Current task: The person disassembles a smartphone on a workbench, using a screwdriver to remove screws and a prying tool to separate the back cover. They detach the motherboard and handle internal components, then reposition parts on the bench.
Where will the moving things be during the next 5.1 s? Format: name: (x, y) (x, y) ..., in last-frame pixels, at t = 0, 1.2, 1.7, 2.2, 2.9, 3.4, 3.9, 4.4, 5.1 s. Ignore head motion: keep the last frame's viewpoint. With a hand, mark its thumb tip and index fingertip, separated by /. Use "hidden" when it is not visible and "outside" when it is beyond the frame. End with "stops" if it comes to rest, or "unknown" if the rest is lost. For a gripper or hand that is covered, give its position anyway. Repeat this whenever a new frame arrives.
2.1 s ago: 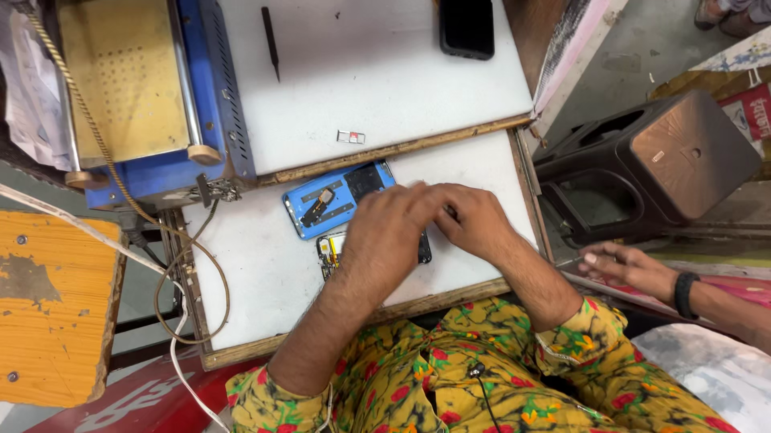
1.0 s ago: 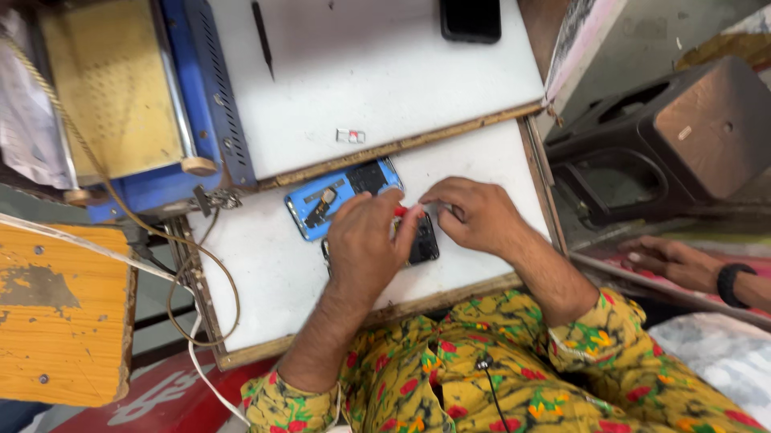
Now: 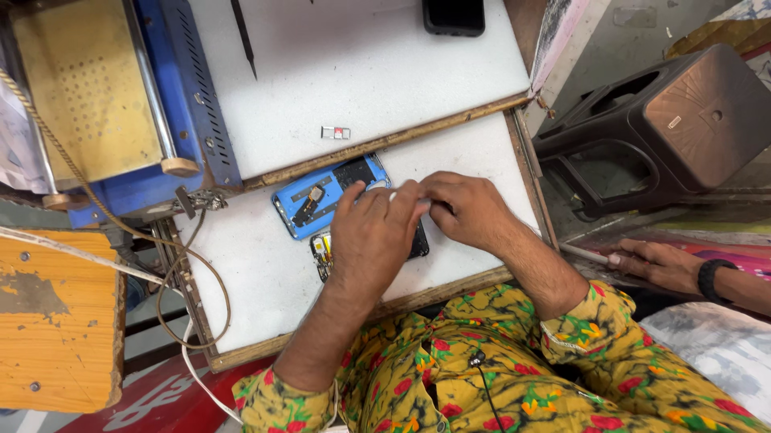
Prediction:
left hand: (426, 205)/(412, 180) (400, 235)/(394, 229) (409, 218)/(406, 207) (399, 215)/(404, 186) (395, 213)/(389, 190) (394, 206)/(399, 189) (393, 203)/(400, 178) (395, 204)/(386, 179) (330, 204)/(297, 195)
right hand: (436, 207)/(422, 193) (433, 204)/(413, 198) (438, 194)/(417, 189) (428, 192)/(406, 185) (450, 148)/(408, 158) (422, 159)/(395, 162) (423, 171)/(400, 167) (421, 177)/(400, 169) (422, 203)/(407, 190)

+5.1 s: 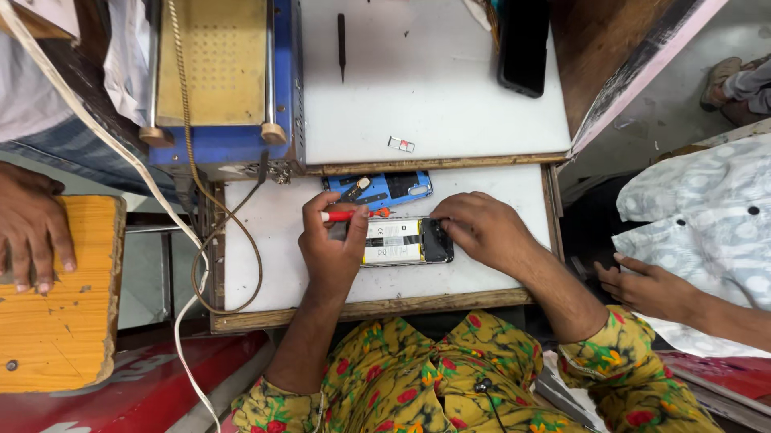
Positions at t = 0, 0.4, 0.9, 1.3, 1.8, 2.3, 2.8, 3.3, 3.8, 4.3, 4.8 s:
red screwdriver: (357, 215) (375, 228) (399, 254) (406, 248) hidden hidden hidden hidden hidden (408, 260) (410, 267)
left hand: (364, 210)/(336, 195) (383, 227)/(358, 208) (419, 255)/(401, 238) (421, 251)/(409, 231) (427, 257)/(443, 250) (421, 240)/(424, 228) (413, 244)/(411, 226) (420, 247)/(421, 227) (432, 249)/(424, 236) (425, 263)/(418, 241) (423, 269)/(417, 247)
right hand: (446, 230)/(435, 215) (451, 272)/(422, 241) (447, 275)/(419, 241) (444, 272)/(416, 240) (433, 259)/(414, 230) (436, 263)/(420, 231) (431, 268)/(413, 236) (437, 272)/(417, 242) (439, 272)/(420, 238) (438, 276)/(413, 239) (437, 278)/(415, 245)

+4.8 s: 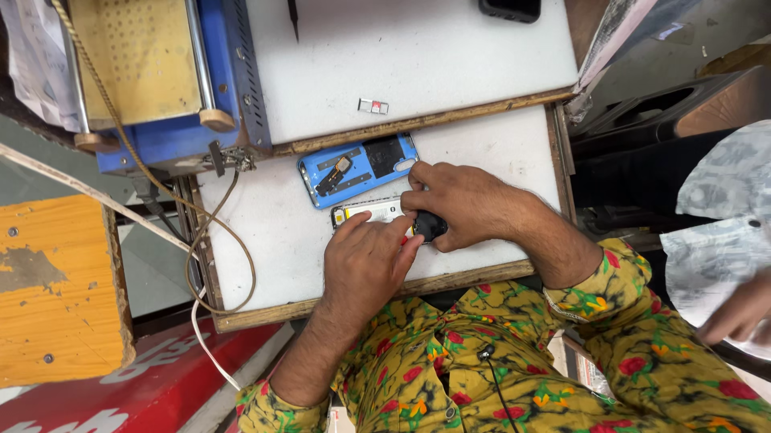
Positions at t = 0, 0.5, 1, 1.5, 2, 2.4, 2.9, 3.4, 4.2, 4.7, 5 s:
red screwdriver: (405, 238) hidden hidden hidden hidden hidden hidden (393, 231) (395, 233) (308, 227) (353, 224)
left hand: (420, 239)/(409, 217) (419, 269)/(442, 248) (425, 254)/(442, 229) (426, 245)/(428, 231) (432, 241)/(421, 236) (422, 260)/(449, 237) (426, 257)/(449, 234) (409, 236)/(394, 203) (415, 231)/(397, 206) (314, 230)/(303, 195) (365, 231)/(343, 202)
right hand: (439, 244)/(412, 211) (439, 245)/(416, 215) (442, 242)/(420, 214) (445, 244)/(418, 211) (440, 242)/(416, 210) (438, 242)/(415, 206) (438, 241)/(415, 206) (441, 245)/(413, 208) (443, 245)/(414, 208) (445, 243)/(417, 216) (455, 241)/(426, 204)

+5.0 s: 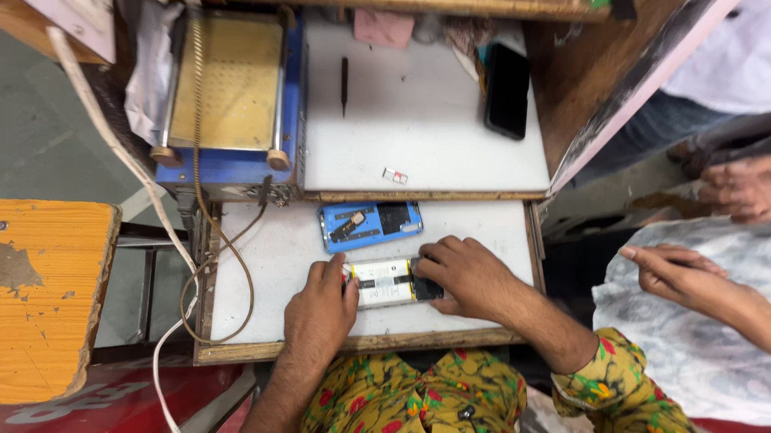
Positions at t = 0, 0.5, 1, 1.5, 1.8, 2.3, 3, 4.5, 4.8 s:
red screwdriver: (345, 278) (353, 282) (353, 285) (318, 288) (355, 266) (352, 271) (363, 263) (345, 257) (325, 254)
opened smartphone body with exposed battery: (392, 281) (408, 262) (446, 279) (430, 272) stops
left hand: (355, 285)/(338, 256) (375, 280)/(367, 282) (353, 280)/(362, 269) (326, 283)/(321, 271) (367, 268)/(349, 238) (365, 271)/(349, 245) (378, 263)/(366, 244) (345, 248)/(320, 217) (331, 243)/(292, 214)
right hand: (438, 307)/(417, 268) (448, 254)/(438, 211) (415, 255)/(392, 244) (429, 276)/(418, 255) (456, 268)/(435, 242) (442, 267)/(423, 245) (449, 258)/(431, 245) (438, 247)/(425, 247) (438, 247)/(425, 247)

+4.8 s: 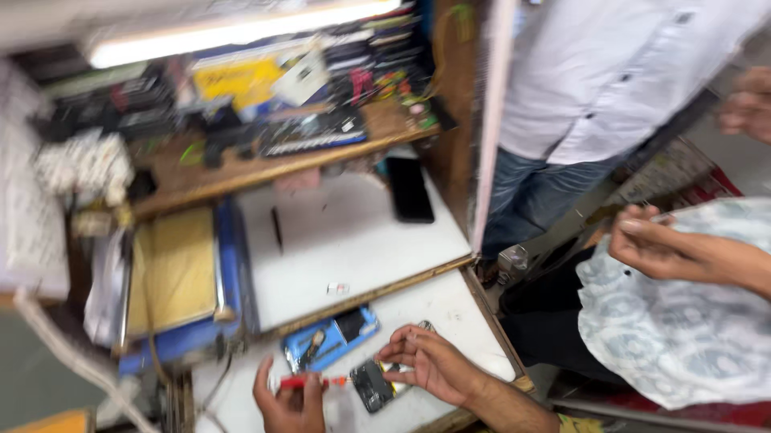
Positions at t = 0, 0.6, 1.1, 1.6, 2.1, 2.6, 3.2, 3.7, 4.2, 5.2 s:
red screwdriver: (310, 382) (349, 389) (370, 374) (338, 390) (357, 397) hidden hidden hidden hidden (358, 418)
left hand: (312, 369)/(268, 353) (364, 386)/(334, 362) (384, 376)/(370, 351) (359, 385)/(325, 366) (375, 396)/(358, 371) (375, 408)/(365, 402) (373, 410)/(375, 380) (373, 408)/(377, 378) (379, 405)/(383, 378) (375, 413)/(357, 395)
right hand: (410, 335)/(398, 340) (428, 330)/(413, 340) (424, 333)/(408, 346) (423, 334)/(408, 345) (426, 331)/(409, 344) (426, 331)/(410, 342) (427, 331)/(414, 342) stops

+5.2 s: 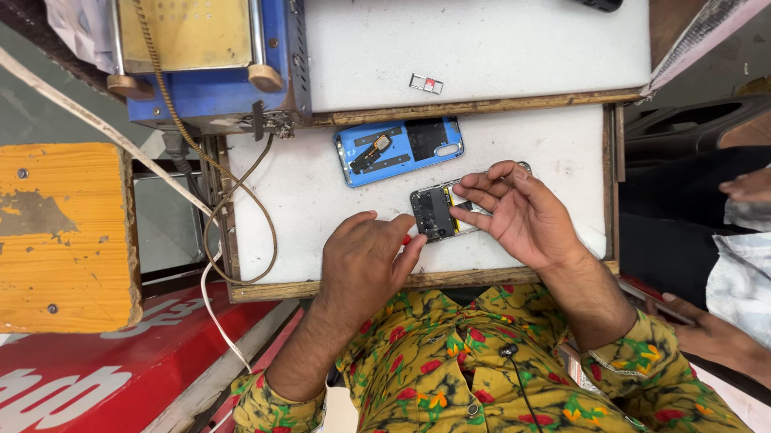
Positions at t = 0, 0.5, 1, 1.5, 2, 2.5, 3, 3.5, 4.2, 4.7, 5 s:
red screwdriver: (406, 239) (400, 232) (393, 225) (387, 217) (394, 195) (395, 199) hidden hidden hidden hidden hidden
left hand: (424, 240)/(411, 219) (415, 257)/(437, 232) (430, 251)/(435, 232) (410, 215)/(388, 201) (408, 195)/(393, 175) (408, 196)/(393, 177) (411, 211)/(420, 188) (416, 216)/(437, 192) (426, 190)/(420, 182) (427, 195)/(440, 163) (434, 183)/(430, 157)
right hand: (518, 172)/(493, 176) (518, 171)/(494, 173) (516, 171)/(492, 175) (516, 172)/(493, 176) (514, 172)/(490, 176) (511, 173)/(488, 179) (512, 174)/(489, 180) (515, 174)/(491, 180) (518, 170)/(493, 175) (480, 195)/(470, 185) (485, 185)/(473, 178)

